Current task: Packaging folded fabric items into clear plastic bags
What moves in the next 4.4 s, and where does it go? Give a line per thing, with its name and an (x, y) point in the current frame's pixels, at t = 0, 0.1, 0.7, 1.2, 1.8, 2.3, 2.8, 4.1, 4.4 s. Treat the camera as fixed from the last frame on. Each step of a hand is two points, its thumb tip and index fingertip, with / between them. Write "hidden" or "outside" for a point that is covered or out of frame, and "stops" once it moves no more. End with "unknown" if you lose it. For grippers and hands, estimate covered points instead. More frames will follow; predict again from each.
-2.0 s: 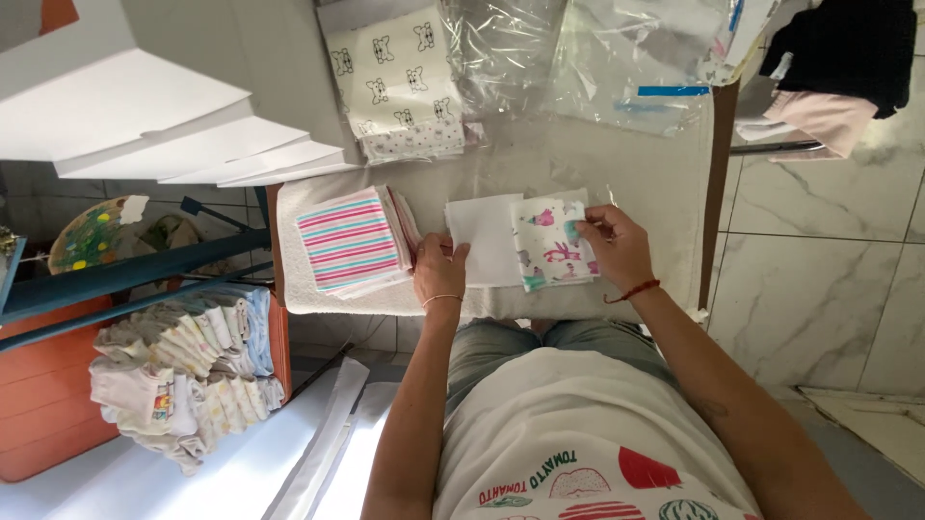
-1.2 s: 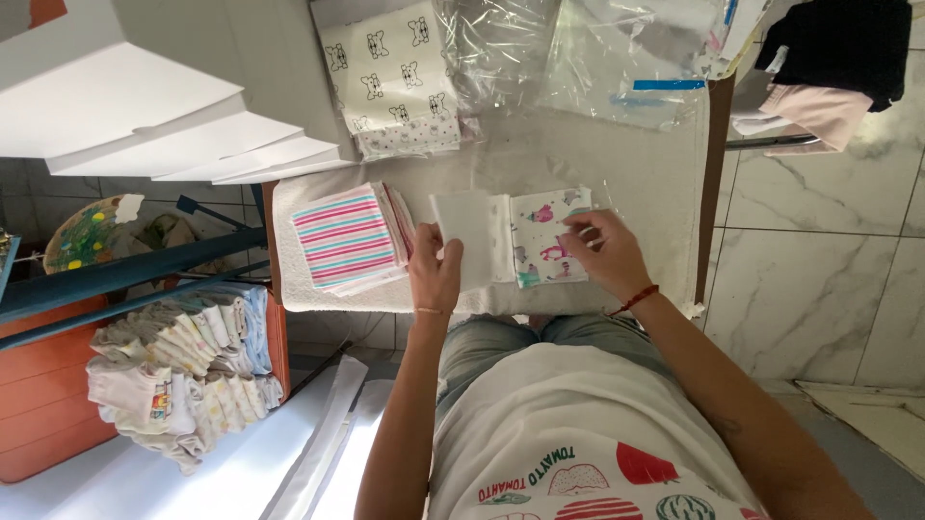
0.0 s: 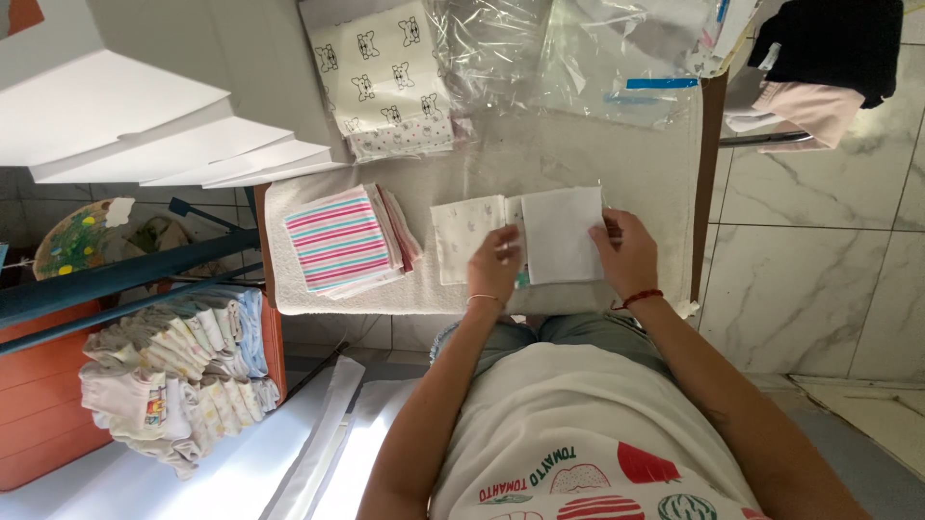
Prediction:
cream folded cloth with grey motifs: (465, 238) (465, 238) (465, 238) (465, 238) (475, 238) (583, 241) (596, 232) (604, 218) (606, 211)
left hand: (519, 253)/(516, 226) (486, 248)/(480, 223) (458, 255)/(435, 229) (457, 255)/(435, 229) (449, 242)/(435, 244) (540, 246)/(530, 220) (513, 253)/(509, 229) (503, 235)/(498, 229) (515, 250)/(497, 233)
right hand: (592, 222)/(603, 214) (598, 227)/(605, 223) (560, 242)/(564, 237) (596, 227)/(599, 217) (547, 252)/(545, 242) (589, 232)/(597, 222) (615, 228)/(615, 223) (625, 225)/(624, 220) (617, 226)/(640, 209)

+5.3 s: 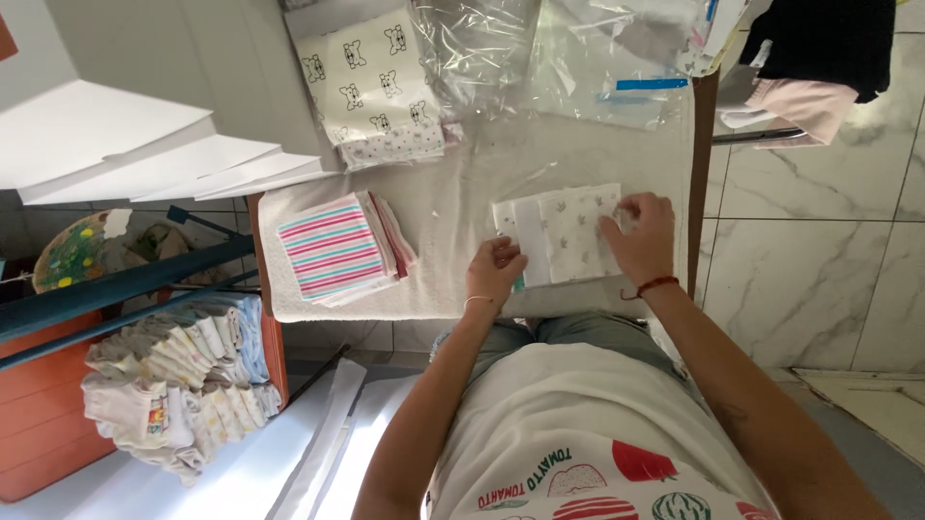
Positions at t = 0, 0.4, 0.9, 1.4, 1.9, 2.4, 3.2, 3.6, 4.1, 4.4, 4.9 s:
folded cloth with pink and teal print: (506, 227) (506, 227) (506, 227) (506, 227) (506, 227) (506, 227) (726, 220) (678, 250) (585, 226) (575, 198) (566, 177)
plain white folded cloth: (532, 241) (537, 226) (542, 231) (533, 243) (533, 243) (533, 243) (655, 226) (636, 243) (593, 239) (592, 219) (585, 221)
cream folded cloth with grey motifs: (581, 233) (595, 238) (595, 238) (595, 238) (595, 238) (595, 238) (699, 289) (682, 330) (594, 285) (590, 258) (584, 247)
clear plastic bag: (528, 181) (528, 181) (528, 181) (528, 181) (528, 181) (528, 181) (525, 213) (508, 210) (489, 204) (484, 201) (483, 185)
left hand: (523, 258)/(506, 242) (554, 242)/(533, 241) (562, 252)/(534, 216) (519, 272)/(508, 222) (522, 259)/(502, 215) (495, 253)/(476, 206) (569, 226)/(552, 220) (542, 232)/(533, 226) (534, 240)/(546, 225) (536, 240)/(545, 230) (516, 239)/(534, 218)
right hand: (598, 221)/(615, 207) (571, 254)/(566, 234) (584, 254)/(578, 225) (578, 257)/(566, 228) (542, 263)/(547, 215) (546, 243)/(549, 208) (646, 251)/(660, 233) (645, 276)/(646, 234) (602, 257)/(599, 247) (605, 238)/(599, 231) (600, 246)/(593, 234)

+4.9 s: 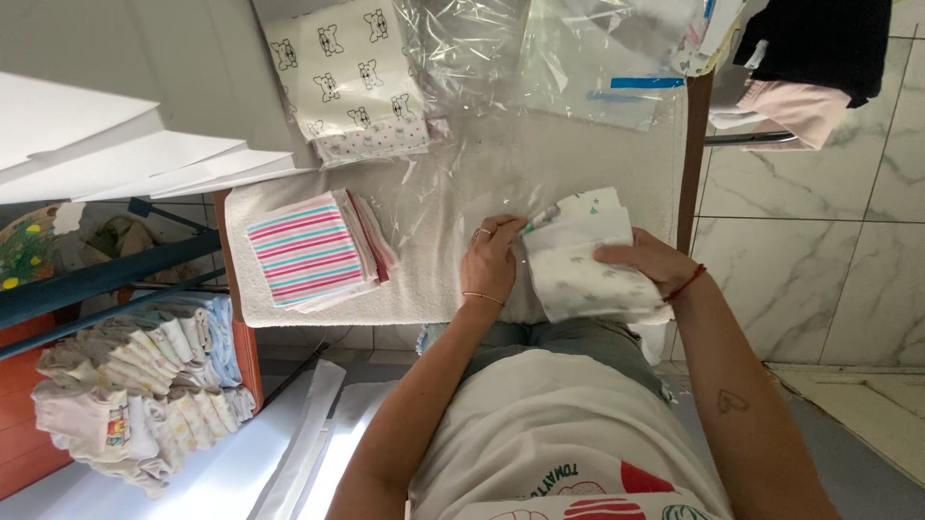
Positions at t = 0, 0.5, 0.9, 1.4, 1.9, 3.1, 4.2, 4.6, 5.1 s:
folded cloth with pink and teal print: (575, 205) (577, 197) (574, 199) (579, 180) (569, 188) (598, 172) (551, 162) (564, 152) (577, 156)
plain white folded cloth: (578, 230) (579, 222) (575, 218) (573, 204) (565, 218) (590, 208) (545, 179) (558, 170) (565, 172)
cream folded cloth with grey motifs: (593, 282) (584, 273) (578, 265) (558, 249) (552, 269) (570, 254) (520, 222) (529, 215) (531, 206)
clear plastic bag: (474, 195) (469, 194) (467, 194) (462, 192) (472, 199) (512, 202) (557, 228) (560, 224) (557, 219)
left hand: (505, 246)/(525, 225) (502, 262)/(516, 209) (505, 266)/(526, 213) (505, 273)/(513, 206) (510, 262)/(519, 202) (558, 267)/(572, 187) (641, 342)/(684, 268) (651, 342)/(706, 280) (502, 222)/(481, 220)
right hand: (594, 256)/(585, 242) (605, 251)/(596, 240) (595, 253)/(582, 243) (580, 242)/(571, 216) (557, 254)/(551, 216) (622, 201)/(584, 183) (592, 215)/(567, 211) (582, 230)/(557, 229) (588, 238)/(564, 240)

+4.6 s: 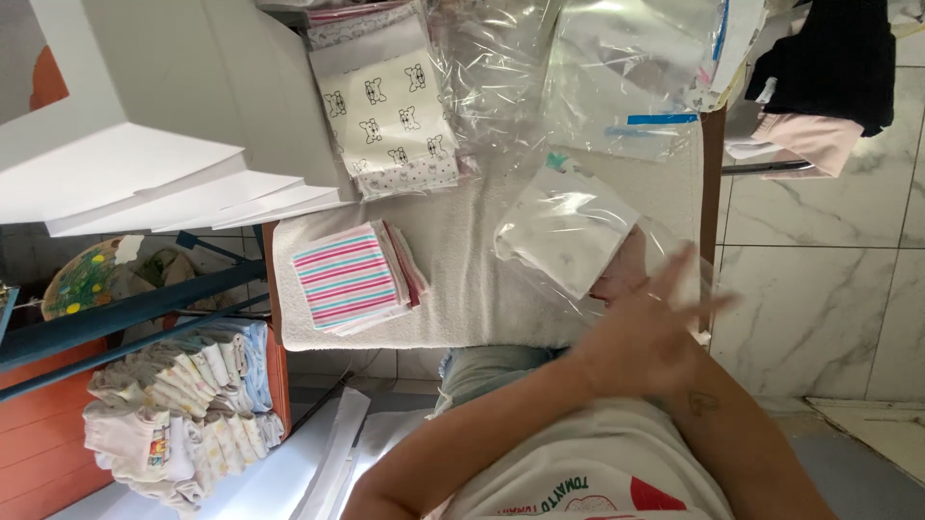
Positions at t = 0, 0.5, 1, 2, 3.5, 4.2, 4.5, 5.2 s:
folded cloth with pink and teal print: (590, 182) (602, 186) (612, 199) (593, 208) (565, 185) (568, 177) (357, 21) (348, 27)
plain white folded cloth: (584, 199) (590, 201) (596, 213) (575, 218) (557, 211) (555, 204) (373, 56) (364, 55)
cream folded cloth with grey motifs: (558, 241) (559, 234) (555, 238) (530, 247) (524, 249) (523, 253) (381, 130) (379, 117)
clear plastic bag: (593, 246) (585, 245) (585, 251) (563, 258) (541, 257) (550, 245) (416, 98) (407, 103)
left hand: (685, 360)/(736, 298) (533, 248)/(512, 247) (553, 243)/(540, 252) (541, 272)/(516, 282) (502, 253)/(462, 226) (532, 283)/(517, 278) (407, 182)/(403, 183) (484, 300)/(483, 285)
right hand: (609, 256)/(584, 255) (615, 263)/(591, 266) (599, 238)/(572, 245) (601, 262)/(608, 250) (572, 222)/(581, 190) (589, 235)/(575, 211) (419, 47)/outside (716, 91)/(698, 56)

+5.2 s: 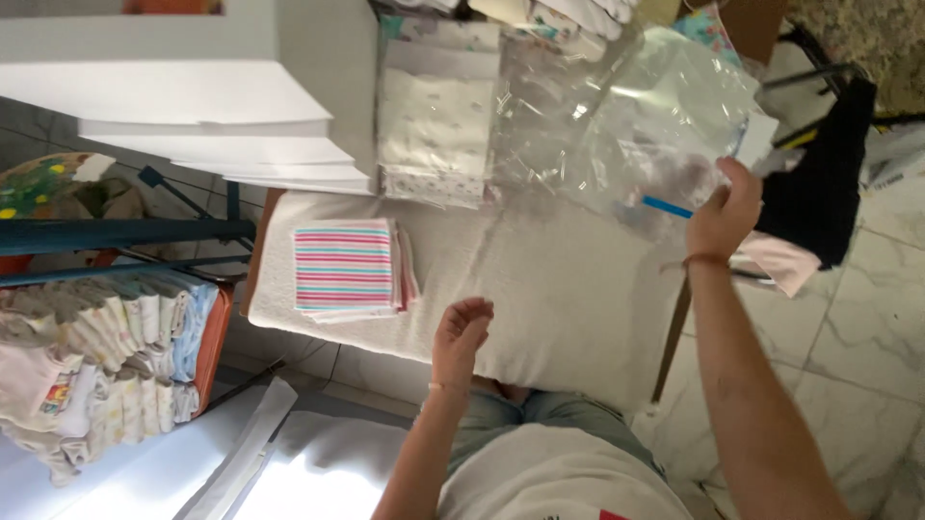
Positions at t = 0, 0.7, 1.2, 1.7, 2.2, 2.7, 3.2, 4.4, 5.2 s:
clear plastic bag: hidden (662, 130) (675, 144) (596, 261) (578, 287) (575, 303) (587, 281) (580, 296) (600, 328)
left hand: (484, 319)/(485, 305) (502, 324)/(500, 308) (526, 324)/(527, 308) (561, 305)/(564, 299) (570, 347)/(553, 332) (547, 327)/(516, 338) (568, 342)/(608, 312) (565, 339)/(606, 311) (572, 323)/(593, 315)
right hand: (726, 194)/(720, 161) (701, 175)/(701, 178) (745, 139)/(753, 153) (647, 274)/(624, 285) (669, 306)/(615, 299) (613, 327)/(623, 317) (612, 370)/(602, 334) (609, 375)/(612, 320) (654, 329)/(663, 334)

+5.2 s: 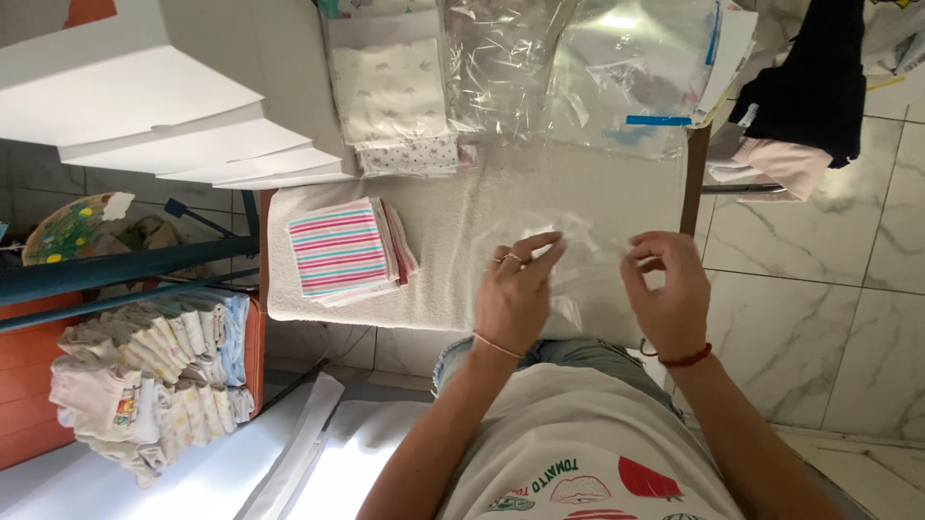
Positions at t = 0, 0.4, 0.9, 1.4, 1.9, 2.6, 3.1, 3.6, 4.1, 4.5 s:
clear plastic bag: (571, 260) (595, 241) (621, 241) (613, 258) (609, 255) (561, 254) (541, 266) stops
pink and teal striped folded cloth: (337, 248) (337, 248) (337, 248) (337, 248) (337, 248) (337, 248) (337, 248) (338, 247) (339, 248) (426, 262)
left hand: (545, 261)/(563, 249) (594, 298)/(630, 258) (654, 356)/(687, 293) (667, 372)/(719, 291) (674, 396)/(738, 317) (473, 263)/(466, 264) (388, 271)/(358, 250) (347, 268)/(353, 254) (379, 280)/(366, 260) (396, 263)/(397, 254)
right hand: (628, 252)/(635, 254) (608, 271)/(594, 283) (681, 233)/(617, 236) (641, 193)/(583, 184) (636, 178)/(561, 167) (616, 214)/(590, 202) (668, 243)/(663, 245) (638, 233)/(632, 235) (615, 248)/(610, 249) (527, 299)/(538, 236)

